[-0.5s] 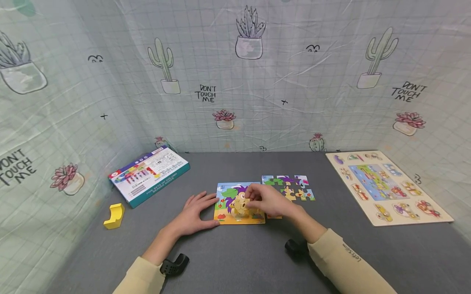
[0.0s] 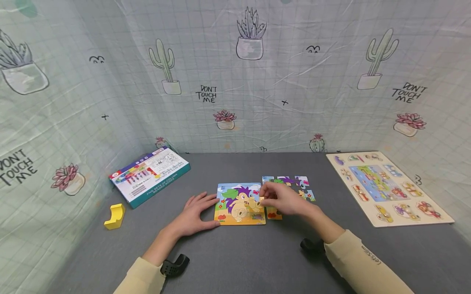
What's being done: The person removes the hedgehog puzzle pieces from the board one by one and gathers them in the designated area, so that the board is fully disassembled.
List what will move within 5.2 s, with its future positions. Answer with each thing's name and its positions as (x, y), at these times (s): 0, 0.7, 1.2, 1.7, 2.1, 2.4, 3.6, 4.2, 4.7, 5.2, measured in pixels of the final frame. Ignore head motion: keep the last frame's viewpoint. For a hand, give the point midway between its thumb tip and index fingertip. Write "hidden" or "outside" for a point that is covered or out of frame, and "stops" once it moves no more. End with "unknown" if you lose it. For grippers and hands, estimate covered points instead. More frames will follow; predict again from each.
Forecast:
tan and orange hedgehog belly puzzle piece: (255, 207) (279, 206) (291, 209) (294, 213) stops
right hand: (260, 202) (282, 204) (293, 205) (297, 209) (296, 210) (295, 212) (288, 203) (264, 200) (252, 206) (251, 211)

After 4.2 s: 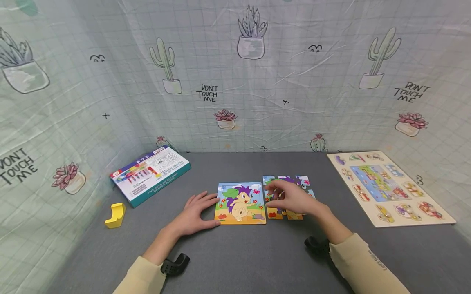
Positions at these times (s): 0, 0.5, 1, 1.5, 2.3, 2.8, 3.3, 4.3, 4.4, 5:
green and orange corner puzzle piece with grapes: (258, 216) (258, 216) (258, 216) (257, 215) (257, 213) (257, 211) (274, 205) (306, 208) (309, 210) (315, 213)
right hand: (265, 200) (253, 206) (252, 211) (251, 212) (253, 206) (257, 203) (273, 199) (306, 201) (308, 202) (313, 208)

